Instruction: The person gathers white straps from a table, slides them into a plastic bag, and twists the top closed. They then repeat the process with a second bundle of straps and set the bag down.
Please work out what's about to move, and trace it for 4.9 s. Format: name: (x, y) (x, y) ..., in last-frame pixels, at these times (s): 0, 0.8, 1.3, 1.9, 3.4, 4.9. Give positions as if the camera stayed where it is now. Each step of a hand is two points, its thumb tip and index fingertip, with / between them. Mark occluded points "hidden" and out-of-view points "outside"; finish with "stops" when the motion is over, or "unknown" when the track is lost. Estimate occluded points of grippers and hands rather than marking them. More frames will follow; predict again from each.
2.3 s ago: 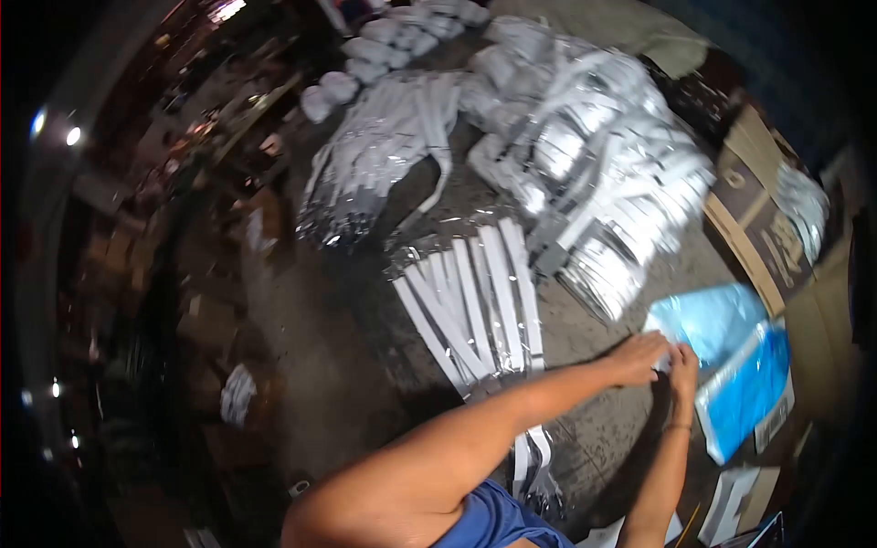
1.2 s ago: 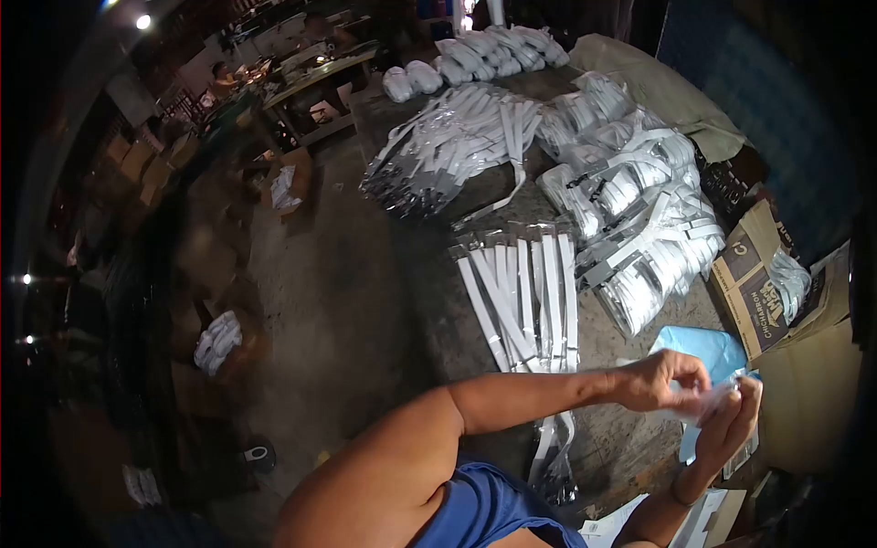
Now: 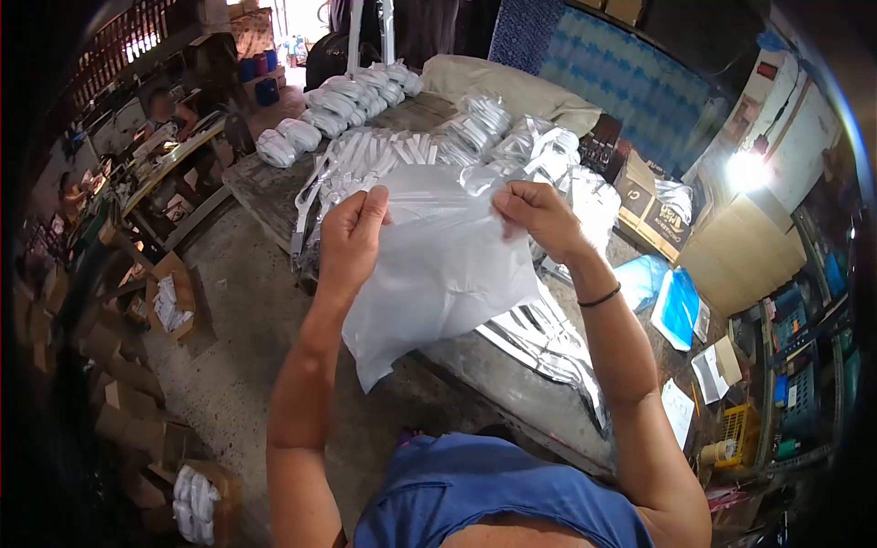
clear plastic bag: (436, 267) (475, 233) (499, 265) (478, 287) (418, 351) (632, 296)
right hand: (497, 200)/(499, 216) (509, 255)/(506, 255) (499, 293)/(503, 293) (487, 286)/(492, 288) (458, 310)/(435, 281) (667, 304)/(663, 291)

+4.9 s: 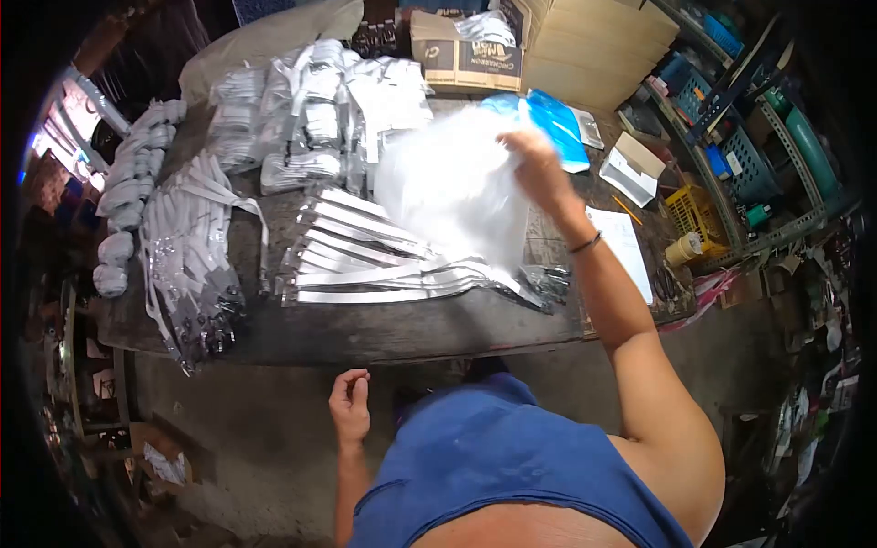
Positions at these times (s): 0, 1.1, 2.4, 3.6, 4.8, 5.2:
clear plastic bag: (452, 185) (501, 145) stops
bundle of wrapped white straps: (404, 267) (421, 249) (362, 179) (419, 163) (390, 199) (404, 239)
left hand: (362, 379)/(364, 371) (468, 271)/(463, 273) (396, 169)/(379, 132) (349, 134)/(415, 70) (424, 166)/(409, 142) (518, 257)/(439, 211)
right hand: (515, 158)/(499, 147) (485, 273)/(473, 254) (426, 179)/(408, 147) (470, 136)/(459, 101) (412, 169)/(377, 110) (440, 171)/(380, 143)

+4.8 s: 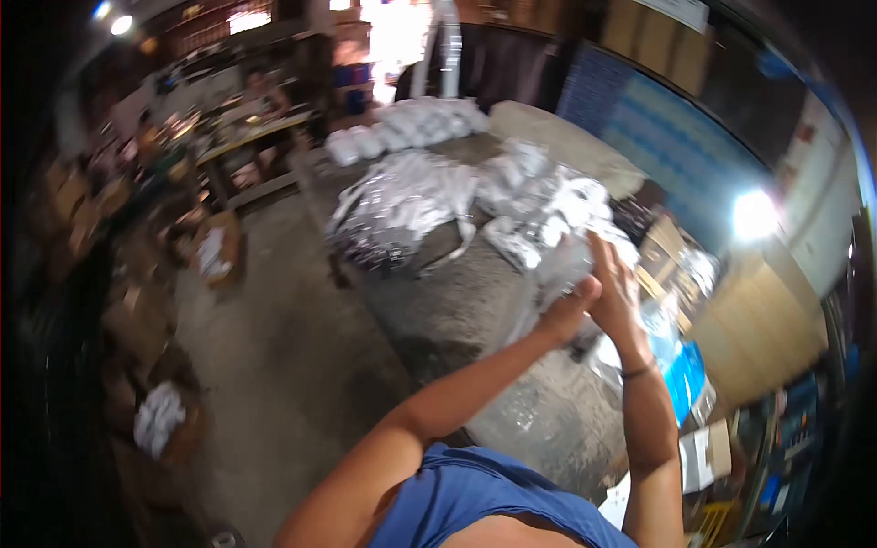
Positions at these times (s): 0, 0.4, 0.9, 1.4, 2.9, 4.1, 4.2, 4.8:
bundle of wrapped white straps: (559, 285) (547, 307) (539, 317) (548, 324) (611, 312) (620, 312) (614, 299) (593, 268)
left hand: (590, 279)/(592, 272) (590, 363)/(577, 303) (572, 325)/(573, 246) (584, 315)/(590, 261) (588, 347)/(610, 318) (597, 371)/(608, 340) (587, 353)/(597, 324) (578, 326)/(592, 297)
right hand: (583, 277)/(593, 233) (594, 292)/(582, 249) (579, 302)/(579, 256) (587, 299)/(603, 249) (657, 268)/(647, 228) (661, 260)/(661, 224) (669, 257)/(666, 217) (626, 215)/(635, 178)

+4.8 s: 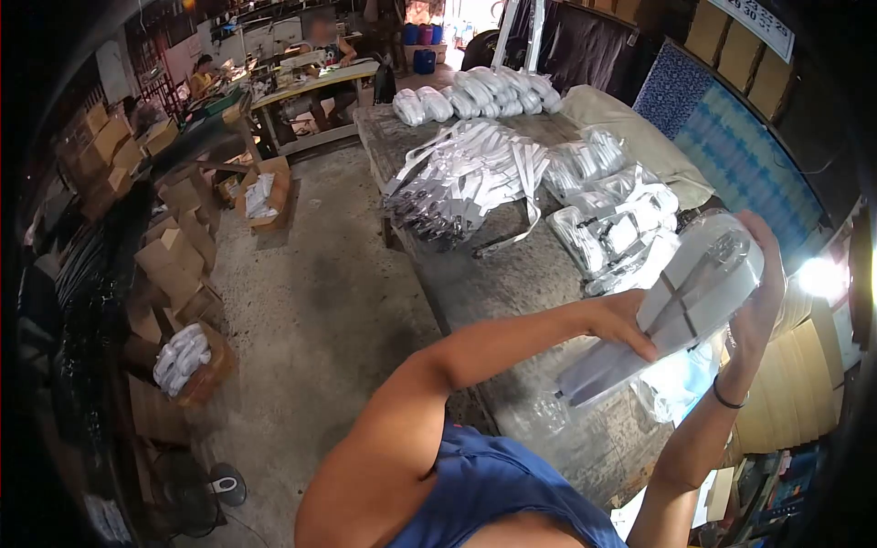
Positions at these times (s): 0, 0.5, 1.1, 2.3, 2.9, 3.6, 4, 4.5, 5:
bundle of wrapped white straps: (678, 304) (641, 258) (628, 248) (579, 236) (573, 228) (605, 229) (629, 246) (603, 250) (604, 265)
left hand: (648, 360)/(664, 328) (625, 329)/(644, 286) (621, 333)/(643, 297) (575, 312)/(596, 256) (583, 301)/(600, 276) (606, 289)/(616, 263) (619, 316)/(629, 291) (599, 309)/(610, 283) (591, 329)/(604, 308)
right hand: (727, 261)/(742, 223) (689, 217)/(695, 154) (638, 186)/(651, 124) (610, 173)/(602, 126) (595, 164)/(583, 109) (643, 222)/(659, 188) (704, 266)/(703, 222) (667, 242)/(671, 216) (656, 214)/(647, 155)

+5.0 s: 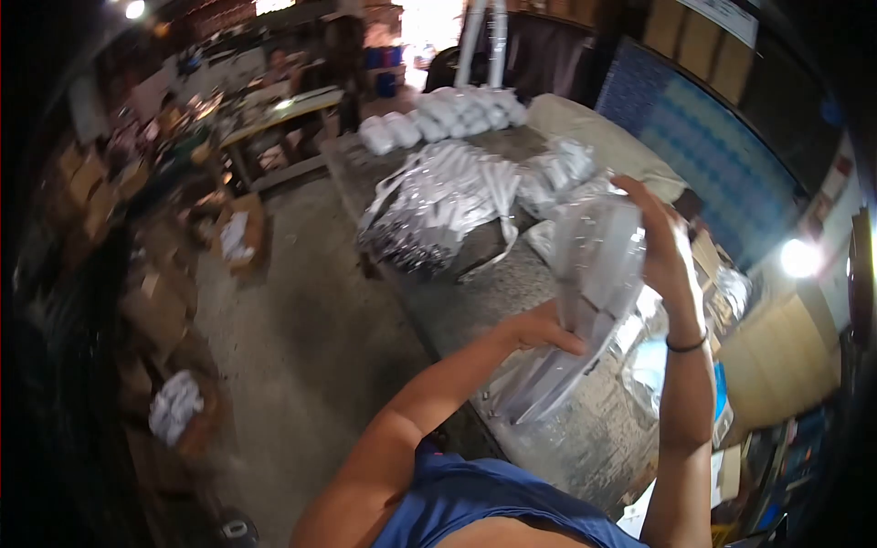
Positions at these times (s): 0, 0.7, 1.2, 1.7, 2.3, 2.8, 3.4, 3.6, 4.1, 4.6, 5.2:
bundle of wrapped white straps: (586, 290) (544, 311) (578, 318) (601, 308) (604, 312) (626, 318) (608, 291) (582, 260) (535, 220) (535, 208) (524, 214)
left hand: (579, 352)/(589, 329) (591, 266)/(600, 247) (584, 287)/(598, 263) (607, 273)/(616, 246) (555, 344)/(585, 300) (591, 373)/(610, 331) (596, 349)/(609, 318) (574, 314)/(582, 284) (541, 284)/(555, 249) (542, 266)/(556, 239) (544, 242)/(553, 223)
right hand: (633, 235)/(622, 179) (611, 254)/(606, 227) (613, 263)/(619, 228) (636, 252)/(651, 219) (646, 244)/(653, 216) (658, 252)/(663, 227) (636, 218)/(632, 192) (626, 200)/(621, 172) (562, 157)/(544, 130) (566, 140)/(543, 108) (543, 144)/(556, 92)

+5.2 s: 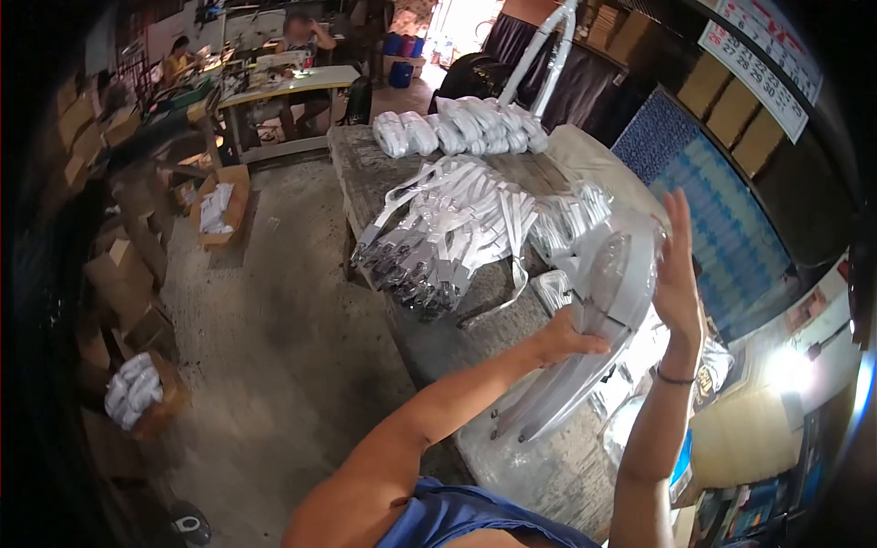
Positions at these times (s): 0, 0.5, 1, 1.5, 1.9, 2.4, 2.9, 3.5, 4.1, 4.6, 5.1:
bundle of wrapped white straps: (596, 318) (616, 341) (649, 352) (681, 390) (691, 403) (697, 401) (740, 396) (670, 432) (673, 449) (666, 458) (642, 467)
left hand: (605, 348)/(612, 323) (621, 382)/(630, 345) (643, 392)/(655, 362) (666, 421)/(677, 398) (679, 431)/(691, 404) (686, 429)/(695, 402) (719, 434)/(723, 424) (673, 472)/(659, 468) (643, 491)/(654, 466) (641, 506)/(647, 472) (623, 505)/(632, 463)
right hand: (647, 257)/(675, 199) (681, 351)/(665, 306) (707, 366)/(696, 323) (732, 410)/(714, 371) (734, 428)/(724, 391) (733, 425)/(725, 396) (663, 478)/(630, 451) (675, 496)/(678, 444) (673, 482)/(665, 447) (665, 479)/(655, 451) (650, 482)/(643, 460)

